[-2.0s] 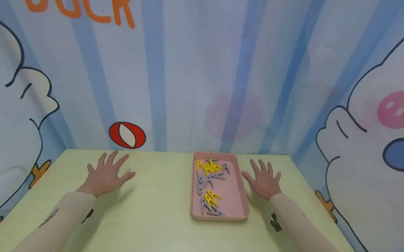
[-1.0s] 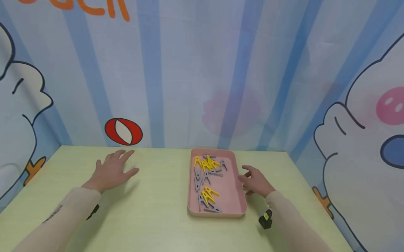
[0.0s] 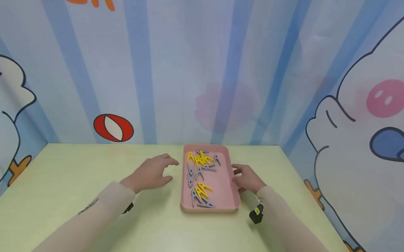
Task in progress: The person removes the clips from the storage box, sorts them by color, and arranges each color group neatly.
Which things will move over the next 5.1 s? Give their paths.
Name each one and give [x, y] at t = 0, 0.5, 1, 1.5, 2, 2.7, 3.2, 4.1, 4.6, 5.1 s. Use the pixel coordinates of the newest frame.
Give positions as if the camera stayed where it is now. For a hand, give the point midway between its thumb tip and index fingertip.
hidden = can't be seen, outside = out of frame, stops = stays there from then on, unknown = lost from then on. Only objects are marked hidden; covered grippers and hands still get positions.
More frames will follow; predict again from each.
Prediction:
yellow clothespin: [204, 187] [204, 187] [204, 187] [204, 187] [208, 190] [209, 190] [210, 188] [202, 170] [187, 159] [177, 156]
left hand: [177, 168] [195, 173] [203, 176] [208, 181] [209, 186] [211, 185] [214, 184] [202, 166] [189, 155] [174, 156]

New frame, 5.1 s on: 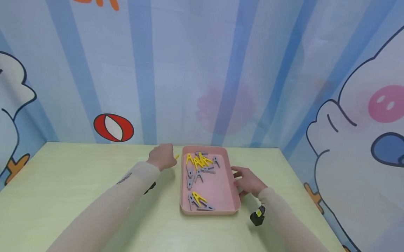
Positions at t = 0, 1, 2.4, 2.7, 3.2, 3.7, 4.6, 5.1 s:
yellow clothespin: [177, 157] hidden hidden hidden [167, 165] stops
left hand: [174, 157] [170, 161] [180, 158] [187, 163] [201, 179] [205, 189] [201, 196] [204, 197]

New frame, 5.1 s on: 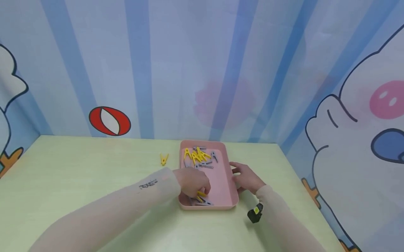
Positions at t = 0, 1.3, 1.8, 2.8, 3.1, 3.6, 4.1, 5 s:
yellow clothespin: [201, 195] [199, 192] [201, 187] [195, 177] [187, 172] [177, 163] [163, 158] [147, 158]
left hand: [201, 191] [201, 190] [203, 185] [201, 169] [194, 162] [183, 155] [170, 149] [153, 150]

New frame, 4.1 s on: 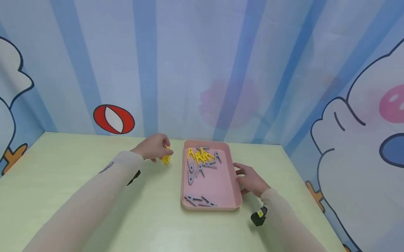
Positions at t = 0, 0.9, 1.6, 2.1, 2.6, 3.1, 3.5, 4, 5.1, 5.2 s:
yellow clothespin: [166, 157] [150, 157] stops
left hand: [174, 149] [156, 149] [156, 150] [157, 151] [157, 152] [161, 148] [175, 142] [194, 149] [202, 157] [203, 157]

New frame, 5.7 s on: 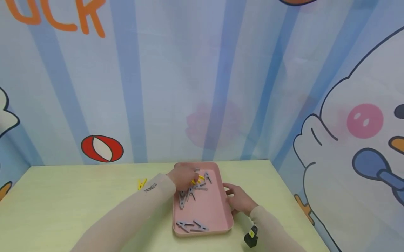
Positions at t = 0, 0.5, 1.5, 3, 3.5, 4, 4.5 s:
yellow clothespin: [193, 182] [195, 182] [194, 177] [180, 171] [165, 175] [144, 177] [127, 184]
left hand: [194, 178] [195, 179] [196, 174] [185, 165] [171, 167] [150, 168] [137, 174]

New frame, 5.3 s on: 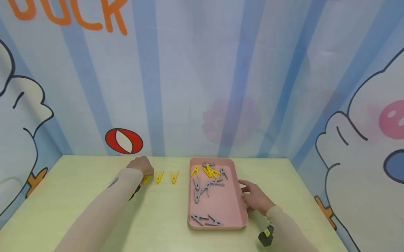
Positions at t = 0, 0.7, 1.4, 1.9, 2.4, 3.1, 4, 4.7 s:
left hand: [153, 169] [156, 162] [173, 156] [187, 157] [198, 160] [204, 168] [203, 168] [204, 164]

